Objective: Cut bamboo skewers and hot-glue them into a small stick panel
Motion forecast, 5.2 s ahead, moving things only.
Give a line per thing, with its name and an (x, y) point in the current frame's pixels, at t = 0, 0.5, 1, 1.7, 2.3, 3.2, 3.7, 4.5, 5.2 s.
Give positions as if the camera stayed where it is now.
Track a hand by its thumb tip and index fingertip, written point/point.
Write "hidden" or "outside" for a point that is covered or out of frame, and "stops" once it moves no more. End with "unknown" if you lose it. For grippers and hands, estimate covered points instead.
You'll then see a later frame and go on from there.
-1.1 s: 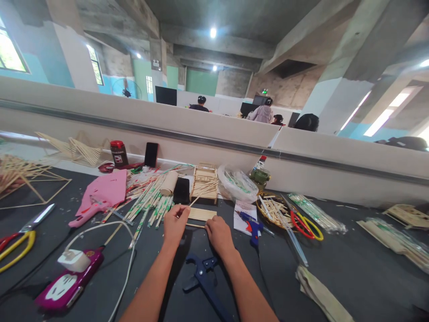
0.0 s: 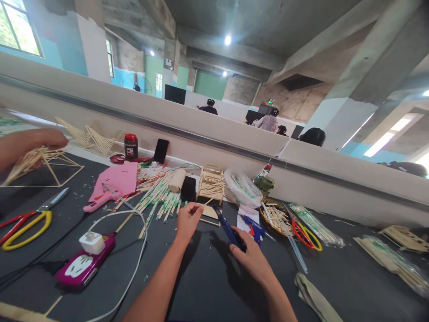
dark blue cutter: (230, 233) (223, 231) (224, 232) (223, 231) (222, 231) (222, 230) (222, 231) (222, 234) (220, 236)
bamboo skewer piece: (205, 204) (211, 204) (219, 205) (220, 207) (220, 209) (221, 210) (221, 210) (222, 218) (219, 219)
left hand: (203, 207)/(204, 211) (208, 208)/(209, 212) (212, 211)/(212, 217) (213, 214)/(212, 219) (214, 215)/(212, 219) (213, 215)/(211, 221) (215, 215)/(212, 222) (217, 223)/(214, 227) (215, 224)/(211, 229)
right hand: (233, 246)/(230, 228) (226, 246)/(225, 222) (228, 247)/(228, 222) (227, 247)/(227, 222) (225, 248)/(226, 222) (225, 248)/(226, 222) (223, 245)/(225, 223) (222, 247)/(222, 226) (222, 247)/(219, 230)

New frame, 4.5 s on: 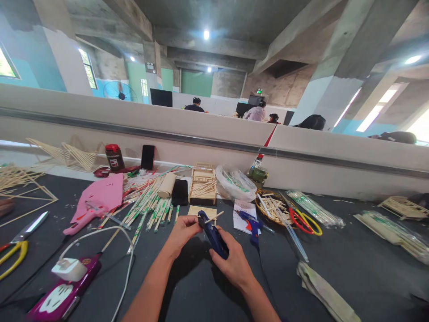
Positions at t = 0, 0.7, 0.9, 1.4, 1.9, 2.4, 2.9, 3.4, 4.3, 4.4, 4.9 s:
bamboo skewer piece: (210, 220) (208, 222) (207, 223) (205, 223) (204, 223) (209, 219) (211, 219) (210, 220) (212, 222) (213, 222) (201, 218)
right hand: (214, 252)/(214, 228) (215, 250)/(211, 233) (214, 251)/(210, 237) (214, 251)/(210, 241) (213, 251)/(210, 240) (217, 246)/(214, 234) (218, 245)/(219, 241) (220, 245)/(218, 242) (221, 246)/(221, 243) (221, 245)/(221, 243) (219, 244)/(221, 244)

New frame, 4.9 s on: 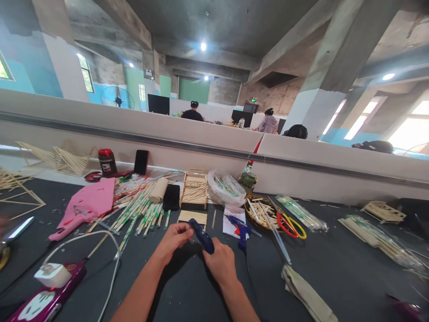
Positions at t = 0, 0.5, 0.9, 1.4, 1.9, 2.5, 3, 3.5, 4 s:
dark blue cutter: (203, 238) (200, 266) stops
bamboo skewer piece: (191, 223) (180, 219) (182, 216) (184, 218) (186, 219) (194, 226) stops
short bamboo offcut: (214, 219) (214, 219) (214, 219) (210, 223) (256, 212) hidden hidden hidden hidden
left hand: (197, 231)/(190, 236) (183, 221)/(184, 218) (184, 220)/(186, 213) (186, 219)/(188, 217) (188, 223)/(189, 218) (190, 228)/(193, 227) (174, 225)/(177, 217) (178, 227)/(181, 221) (178, 227)/(180, 226)
right hand: (208, 249)/(210, 249) (193, 269)/(201, 249) (219, 233)/(218, 231) (220, 228)/(219, 230) (263, 212)/(262, 215) (199, 227)/(194, 226) (213, 224)/(209, 223) stops

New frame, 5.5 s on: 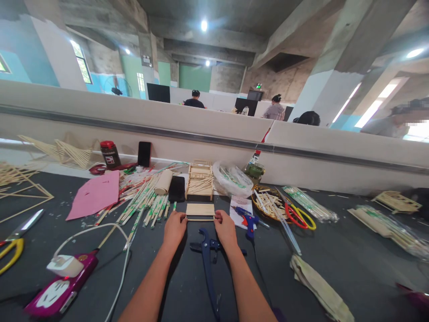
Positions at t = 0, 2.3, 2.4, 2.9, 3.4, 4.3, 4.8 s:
blue hot glue gun: (249, 219) (251, 217) (252, 215) (249, 214) (251, 208) (242, 209) (237, 212)
white paper slip: (241, 211) (241, 211) (241, 210) (237, 213) (233, 209) (231, 204) (231, 204)
left hand: (185, 219)/(187, 218) (199, 219)/(200, 222) (199, 218)/(200, 221) (198, 216)/(199, 221) (197, 217)/(199, 220) (194, 213)/(198, 214) (193, 211)/(197, 212)
right hand: (218, 220)/(214, 213) (252, 223)/(255, 225) (252, 222)/(255, 220) (250, 218)/(250, 222) (246, 216)/(251, 214) (237, 212)/(237, 213) (234, 217)/(237, 223)

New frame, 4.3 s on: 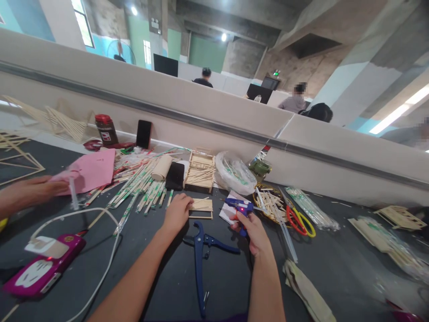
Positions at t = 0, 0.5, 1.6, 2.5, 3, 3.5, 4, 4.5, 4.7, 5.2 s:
bamboo skewer piece: (200, 202) (198, 201) (192, 192) (192, 192) (193, 193) (184, 184) (178, 181) stops
blue hot glue gun: (242, 208) (236, 210) (232, 211) (232, 211) (232, 211) (223, 207) (198, 208) stops
left hand: (190, 204)/(194, 206) (189, 203)/(193, 204) (186, 198)/(190, 197) (186, 198)/(189, 197) (186, 198)/(189, 197) (179, 193)/(181, 192) (175, 190)/(177, 188) stops
right hand: (237, 211)/(236, 211) (232, 215)/(234, 221) (227, 215)/(231, 224) (228, 215)/(232, 224) (227, 216)/(232, 224) (219, 212)/(220, 218) (196, 214)/(197, 213) stops

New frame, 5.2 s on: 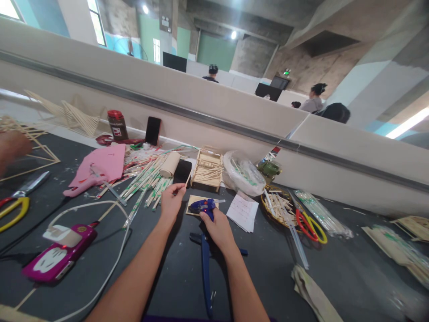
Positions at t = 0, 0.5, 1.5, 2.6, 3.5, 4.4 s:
bamboo skewer piece: (188, 179) (188, 180) (209, 210) (208, 211) (201, 211) (194, 209)
blue hot glue gun: (205, 207) (205, 208) (252, 207) (247, 210) stops
left hand: (186, 188)/(186, 186) (186, 188)/(187, 186) (201, 206)/(204, 209) (200, 206)/(201, 208) (185, 209)/(185, 208) (184, 212)/(186, 202)
right hand: (203, 213)/(205, 213) (203, 213)/(205, 213) (249, 209)/(249, 214) (252, 215)/(253, 212) (219, 212)/(219, 216) (204, 208)/(203, 210)

